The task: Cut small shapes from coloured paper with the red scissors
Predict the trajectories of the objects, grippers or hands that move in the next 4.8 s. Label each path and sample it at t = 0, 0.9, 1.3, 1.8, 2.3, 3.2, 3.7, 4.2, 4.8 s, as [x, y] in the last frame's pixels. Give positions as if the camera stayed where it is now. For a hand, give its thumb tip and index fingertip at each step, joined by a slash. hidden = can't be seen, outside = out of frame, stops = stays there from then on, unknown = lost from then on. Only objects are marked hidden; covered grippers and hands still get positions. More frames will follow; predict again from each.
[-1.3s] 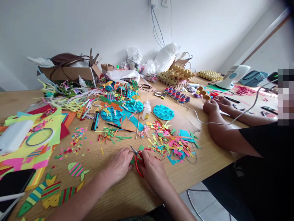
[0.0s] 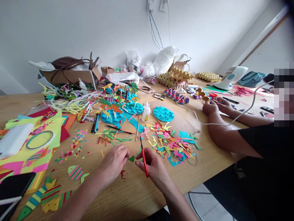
red scissors: [144, 160] [133, 167] [129, 180] [130, 180] [130, 180] [131, 183] [130, 163] [129, 166] [127, 179]
small green paper piece: [131, 159] [119, 155] [117, 155] [120, 156] [120, 158] [114, 158] [117, 165] [116, 158] [116, 156]
left hand: [125, 156]/[128, 160] [119, 156]/[119, 161] [118, 156]/[118, 159] [122, 158]/[121, 162] [121, 159]/[120, 164] [118, 159]/[114, 163] [118, 169]/[117, 170] [117, 161]/[115, 169] [118, 158]/[119, 164]
right hand: [138, 161]/[139, 159] [125, 162]/[129, 166] [124, 173]/[129, 180] [123, 171]/[128, 179] [122, 172]/[129, 181] [124, 179]/[131, 186] [119, 166]/[126, 165] [121, 166]/[127, 168] [121, 171]/[125, 178]

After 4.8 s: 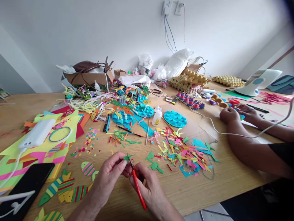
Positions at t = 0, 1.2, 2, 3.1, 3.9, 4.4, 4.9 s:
red scissors: [137, 183] [137, 187] [138, 187] [138, 188] [138, 165] [137, 180] [134, 183]
small green paper piece: [127, 158] [128, 161] [129, 163] [127, 163] [128, 168] [123, 159] [125, 158]
left hand: [129, 161]/[130, 166] [127, 161]/[127, 166] [128, 163]/[128, 166] [128, 161]/[126, 165] [130, 170]/[128, 172] [124, 158]/[124, 165] [127, 160]/[127, 164]
right hand: [131, 174]/[135, 182] [131, 177]/[138, 187] [131, 180]/[134, 188] [131, 181]/[139, 191] [131, 167]/[135, 166] [131, 172]/[136, 178] [129, 173]/[131, 181]

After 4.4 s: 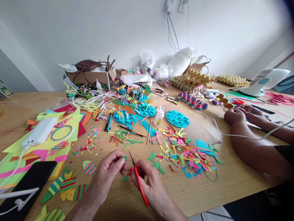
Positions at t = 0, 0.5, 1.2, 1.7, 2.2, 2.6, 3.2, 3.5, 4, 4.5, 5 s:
red scissors: [138, 180] [136, 183] [136, 184] [137, 185] [137, 186] [138, 186] [138, 187] [137, 185] [137, 184] [139, 185] [139, 166]
small green paper piece: [125, 158] [127, 158] [127, 160] [126, 161] [128, 163] [128, 164] [127, 163] [128, 163] [128, 163] [125, 164] [128, 166]
left hand: [126, 158]/[126, 164] [128, 160]/[129, 164] [128, 160]/[128, 163] [125, 159]/[126, 163] [129, 164]/[129, 168] [127, 163]/[128, 166] [127, 161]/[128, 165] [129, 163]/[129, 167] [129, 162]/[129, 166] [127, 161]/[126, 166] [129, 168]/[127, 169]
right hand: [133, 172]/[137, 178] [130, 173]/[133, 181] [132, 176]/[139, 184] [133, 177]/[141, 187] [133, 178]/[137, 187] [133, 178]/[140, 189] [132, 180]/[135, 187] [132, 178]/[133, 185] [132, 177]/[140, 188] [133, 179]/[139, 187] [130, 166]/[135, 166]

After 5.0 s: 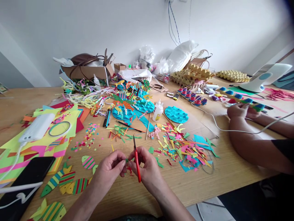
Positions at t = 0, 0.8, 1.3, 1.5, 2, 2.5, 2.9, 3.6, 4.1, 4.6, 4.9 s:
red scissors: [137, 161] [137, 158] [133, 178] [133, 177] [134, 177] [134, 178] [134, 178] [134, 180] [135, 180] [136, 180] [139, 172]
small green paper piece: [127, 161] [127, 161] [125, 154] [126, 155] [125, 155] [125, 156] [125, 156] [125, 158] [125, 158] [126, 158] [126, 161]
left hand: [128, 162]/[126, 163] [126, 160]/[123, 168] [126, 155]/[126, 160] [126, 155]/[126, 160] [127, 156]/[126, 162] [125, 155]/[124, 160] [126, 156]/[125, 162] [125, 159]/[125, 165] [124, 157]/[124, 163] [125, 158]/[125, 163] [127, 162]/[126, 164]
right hand: [129, 161]/[133, 160] [127, 162]/[134, 160] [128, 172]/[131, 177] [128, 170]/[132, 176] [130, 170]/[136, 177] [132, 172]/[139, 178] [131, 173]/[139, 179] [132, 175]/[138, 180] [133, 176]/[139, 181] [132, 175]/[138, 182] [131, 173]/[138, 174]

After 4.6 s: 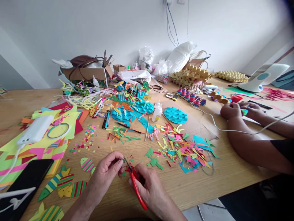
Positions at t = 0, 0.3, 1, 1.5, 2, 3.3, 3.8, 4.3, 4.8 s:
red scissors: [135, 182] [138, 174] [140, 160] [134, 178] [130, 180] [132, 181] stops
small green paper piece: [124, 160] [125, 163] [128, 166] [121, 158] [122, 158] [121, 159] stops
right hand: [131, 177]/[137, 184] [130, 175]/[137, 176] [129, 164]/[134, 159] [128, 171]/[133, 178] [125, 172]/[127, 180] [130, 176]/[136, 183] [129, 176]/[136, 183] [131, 177]/[137, 184] [131, 178]/[138, 185]

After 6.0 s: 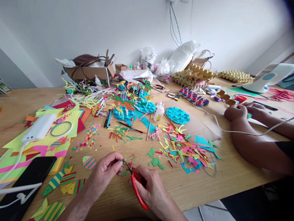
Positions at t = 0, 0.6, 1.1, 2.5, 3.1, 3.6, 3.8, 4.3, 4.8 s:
red scissors: [135, 183] [136, 183] [136, 184] [139, 182] [136, 183] [170, 170] [177, 169] [175, 169] [165, 164]
larger green paper scrap: [155, 160] [155, 160] [155, 160] [155, 160] [155, 160] [155, 160] [155, 160] [159, 164] [146, 158]
left hand: [123, 162]/[123, 167] [122, 160]/[122, 166] [124, 162]/[124, 168] [78, 141]/[79, 146] [86, 138]/[89, 140] [134, 162]/[140, 164] [151, 166]/[158, 161] [152, 161]/[157, 161] [140, 158]/[147, 161]
right hand: [132, 178]/[140, 185] [132, 179]/[139, 186] [131, 178]/[139, 186] [138, 181]/[142, 188] [139, 183]/[140, 185] [161, 167]/[165, 166] [167, 165]/[171, 165] [167, 165]/[170, 167] [156, 163]/[158, 162]

